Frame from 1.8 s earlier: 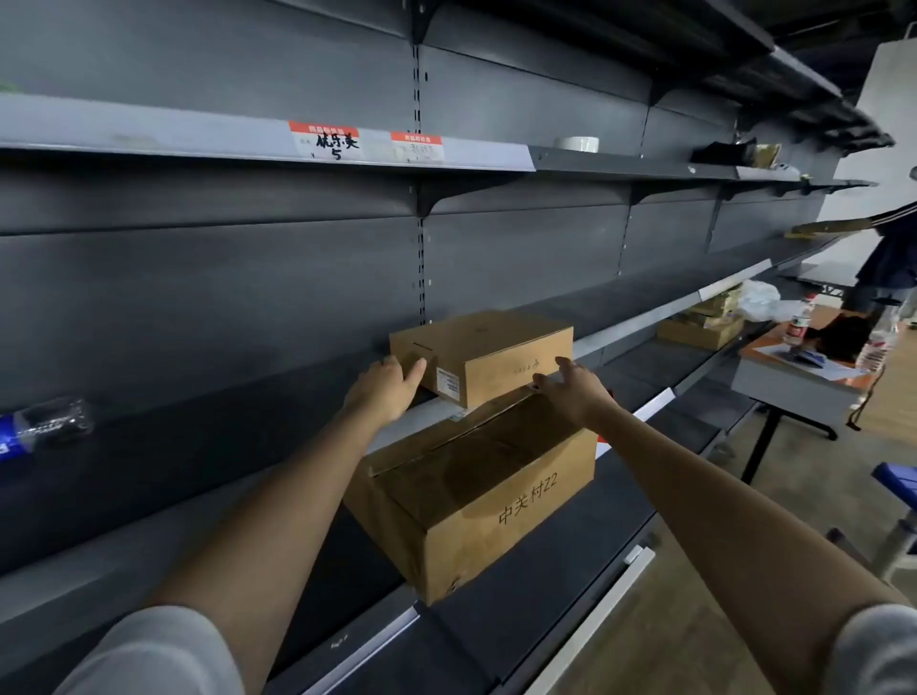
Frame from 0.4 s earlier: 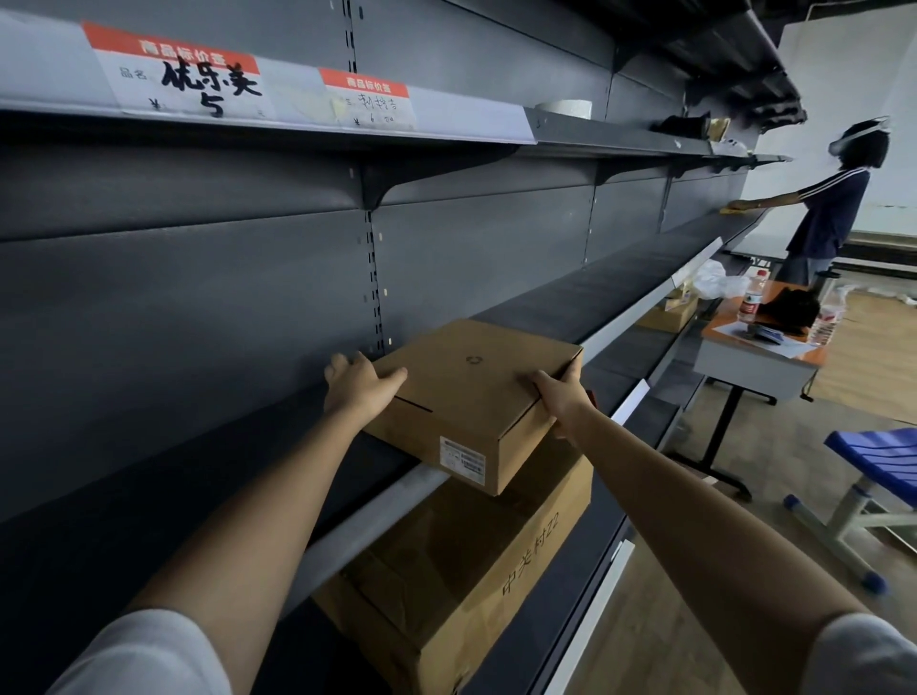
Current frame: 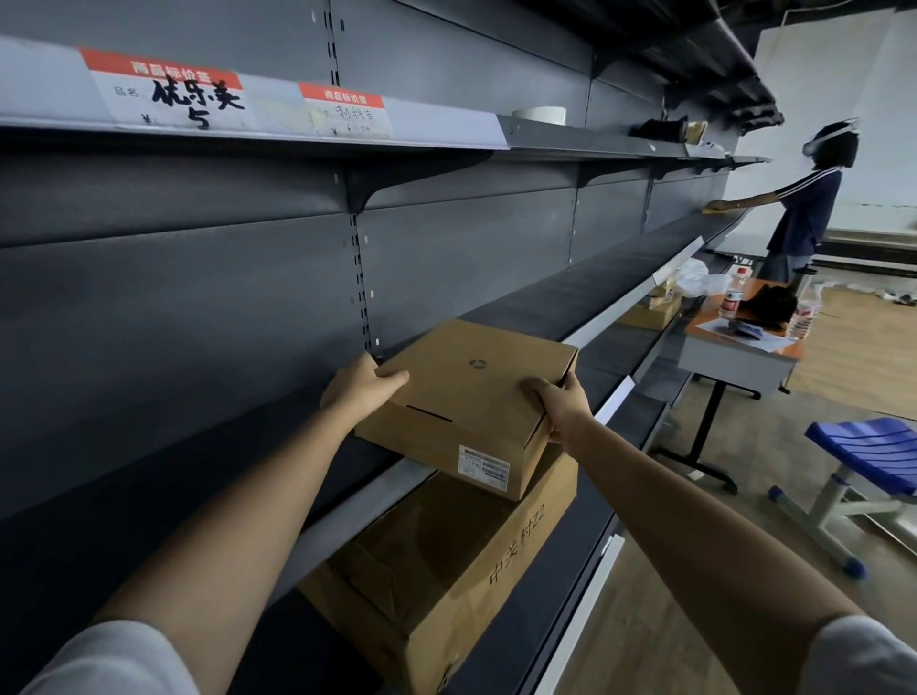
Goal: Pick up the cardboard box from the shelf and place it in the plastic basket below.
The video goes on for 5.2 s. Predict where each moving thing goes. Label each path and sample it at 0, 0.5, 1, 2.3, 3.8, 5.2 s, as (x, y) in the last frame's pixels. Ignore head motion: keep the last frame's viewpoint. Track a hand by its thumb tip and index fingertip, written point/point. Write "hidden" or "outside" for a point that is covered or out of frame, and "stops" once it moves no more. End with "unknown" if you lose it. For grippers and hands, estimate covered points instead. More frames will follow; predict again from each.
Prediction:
large flat cardboard box: (466, 401) (566, 422) (914, 566) hidden hidden hidden
left hand: (407, 372)/(380, 380) (497, 380)/(487, 359) (786, 464)/(766, 422) unknown
right hand: (528, 377)/(550, 370) (659, 402)/(665, 378) outside unknown

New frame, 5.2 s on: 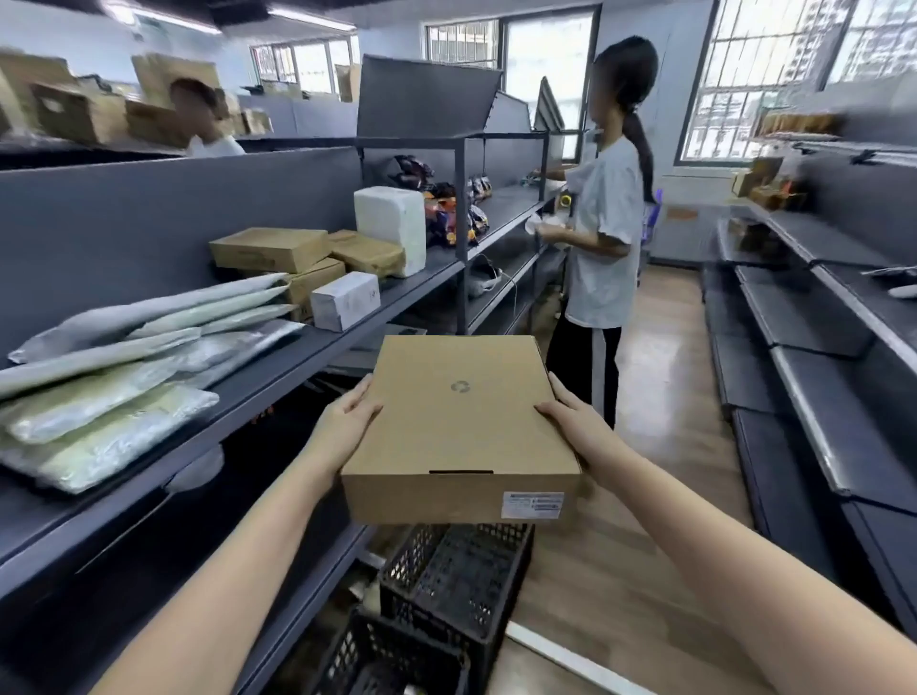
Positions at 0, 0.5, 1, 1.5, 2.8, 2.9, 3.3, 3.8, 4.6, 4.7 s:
large flat cardboard box: (461, 426) (410, 330) (381, 301) (389, 301) (363, 299) (367, 293) (376, 279) (409, 280) (386, 296) (382, 302)
left hand: (380, 394)/(374, 371) (347, 309)/(336, 297) (326, 291)/(315, 273) (335, 297)/(313, 287) (350, 282)/(310, 300) (366, 280)/(319, 293) (396, 280)/(360, 257) (408, 276)/(386, 255) (347, 301)/(299, 282) (344, 305)/(293, 286)
right hand: (540, 403)/(542, 363) (461, 301)/(463, 281) (414, 268)/(407, 254) (414, 269)/(398, 254) (372, 276)/(348, 260) (366, 269)/(339, 244) (360, 261)/(351, 237) (402, 258)/(395, 244) (408, 259)/(388, 245) (404, 262)/(385, 253)

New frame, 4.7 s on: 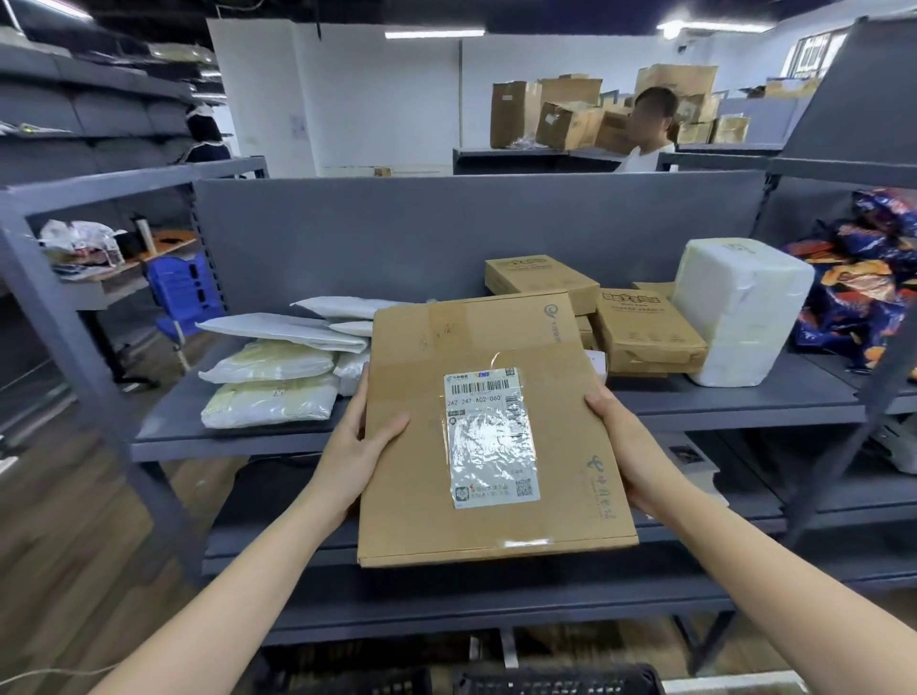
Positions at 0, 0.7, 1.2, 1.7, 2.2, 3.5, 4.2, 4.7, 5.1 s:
large flat cardboard box: (490, 428) (453, 510) (562, 570) (776, 656) (610, 656) outside outside outside outside
left hand: (407, 409)/(373, 356) (394, 475)/(376, 410) (452, 539)/(434, 470) (541, 654)/(497, 574) outside/(483, 659) outside outside outside outside
right hand: (584, 387)/(572, 358) (572, 482)/(577, 436) (621, 552)/(626, 497) (674, 640)/(665, 585) outside/(618, 672) outside outside outside outside

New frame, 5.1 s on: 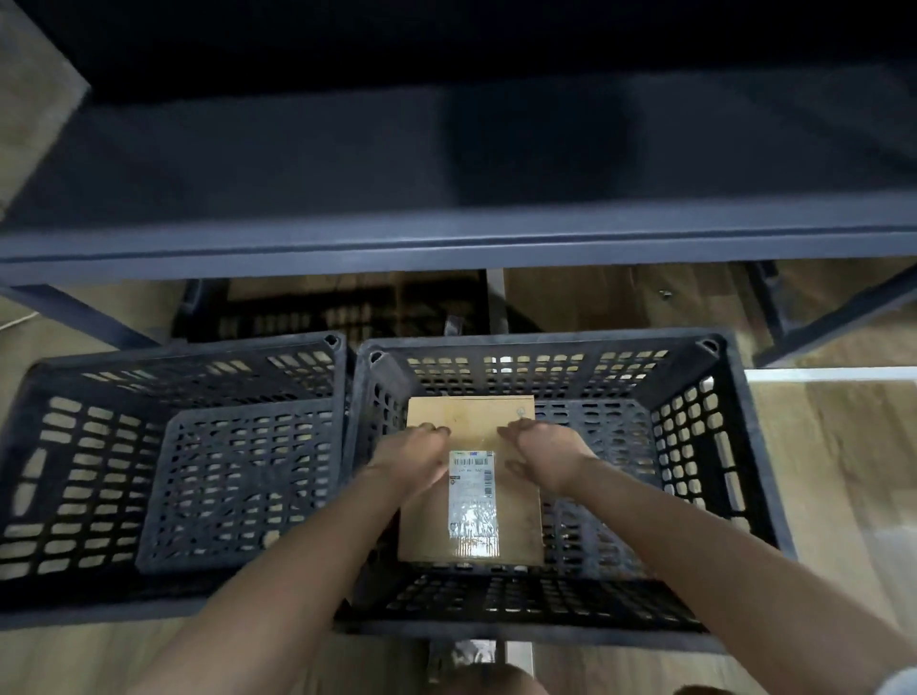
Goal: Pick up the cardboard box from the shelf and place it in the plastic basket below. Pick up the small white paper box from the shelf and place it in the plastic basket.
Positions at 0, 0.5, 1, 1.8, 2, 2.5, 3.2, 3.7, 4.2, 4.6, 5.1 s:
left hand: (447, 454)/(446, 430) (319, 327)/(336, 304) unknown
right hand: (510, 455)/(501, 426) (520, 295)/(500, 233) unknown

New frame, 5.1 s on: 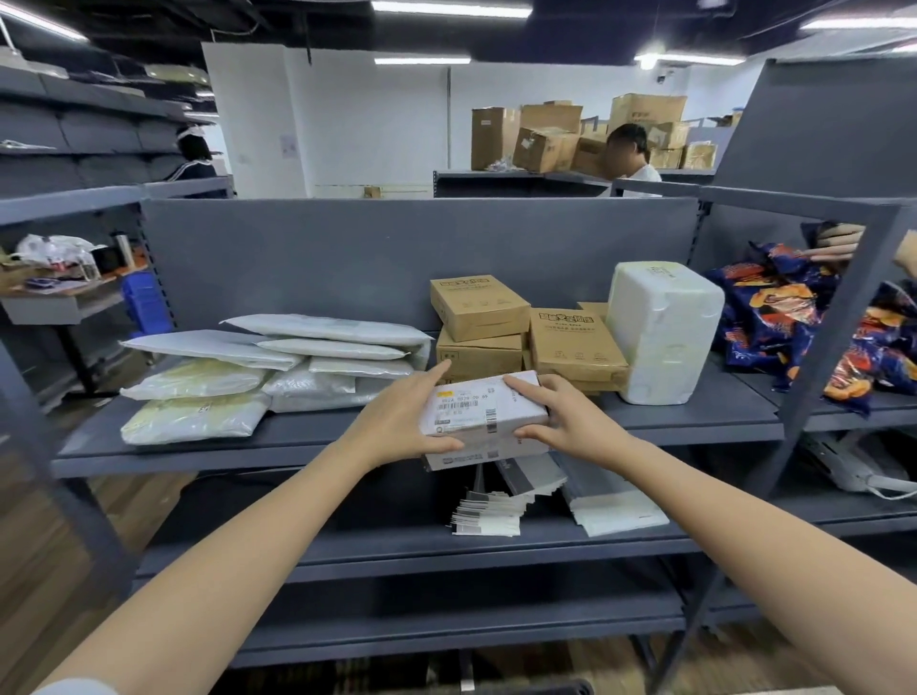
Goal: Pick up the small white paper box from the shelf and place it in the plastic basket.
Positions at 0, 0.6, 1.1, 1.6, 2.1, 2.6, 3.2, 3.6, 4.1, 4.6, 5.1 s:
small white paper box: (483, 418) (478, 450) (475, 495) (474, 615) outside outside outside stops
left hand: (464, 443)/(448, 357) (443, 463)/(445, 413) (443, 507)/(450, 461) (449, 635)/(447, 572) outside outside outside outside outside outside (417, 602)/(398, 601)
right hand: (513, 429)/(505, 371) (514, 457)/(505, 413) (506, 513)/(502, 452) (507, 635)/(494, 577) outside outside outside outside outside outside (459, 608)/(462, 574)

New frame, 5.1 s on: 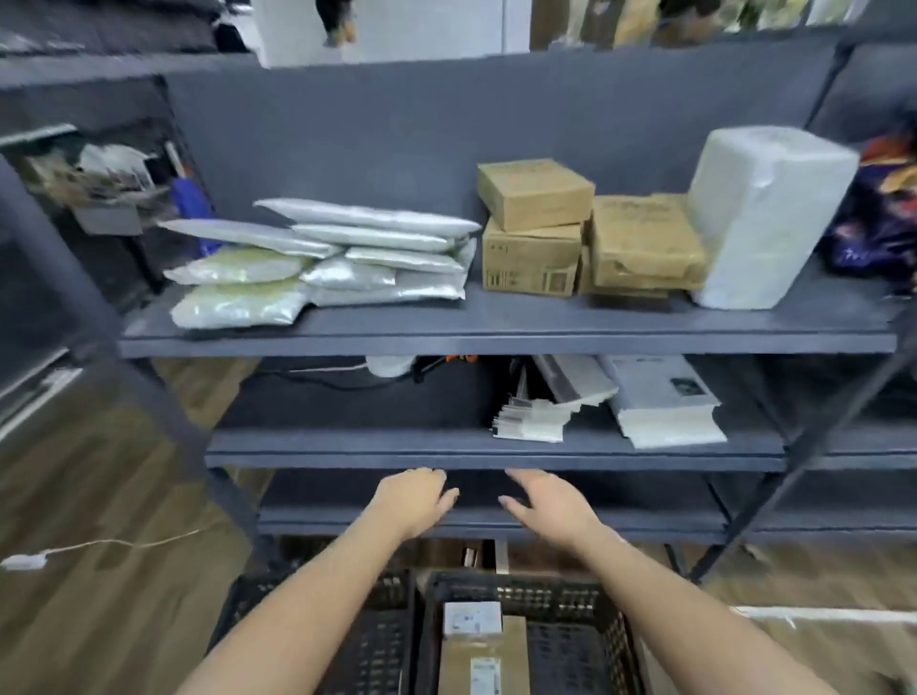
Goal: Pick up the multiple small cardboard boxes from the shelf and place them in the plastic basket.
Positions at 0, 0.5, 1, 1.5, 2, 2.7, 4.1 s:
small printed brown cardboard box: (534, 193) (534, 193) (534, 193) (529, 184) (537, 189) (563, 153) (583, 245)
left hand: (456, 484)/(439, 482) (488, 299)/(465, 295) (500, 200)/(489, 192) (526, 177)/(510, 166) (514, 179)/(507, 179) (537, 189)/(476, 155) (551, 230)/(507, 175)
right hand: (499, 493)/(503, 463) (580, 314)/(589, 283) (576, 218)/(589, 195) (557, 188)/(581, 162) (541, 217)/(561, 179) (546, 178)/(550, 149) (673, 212)/(680, 131)

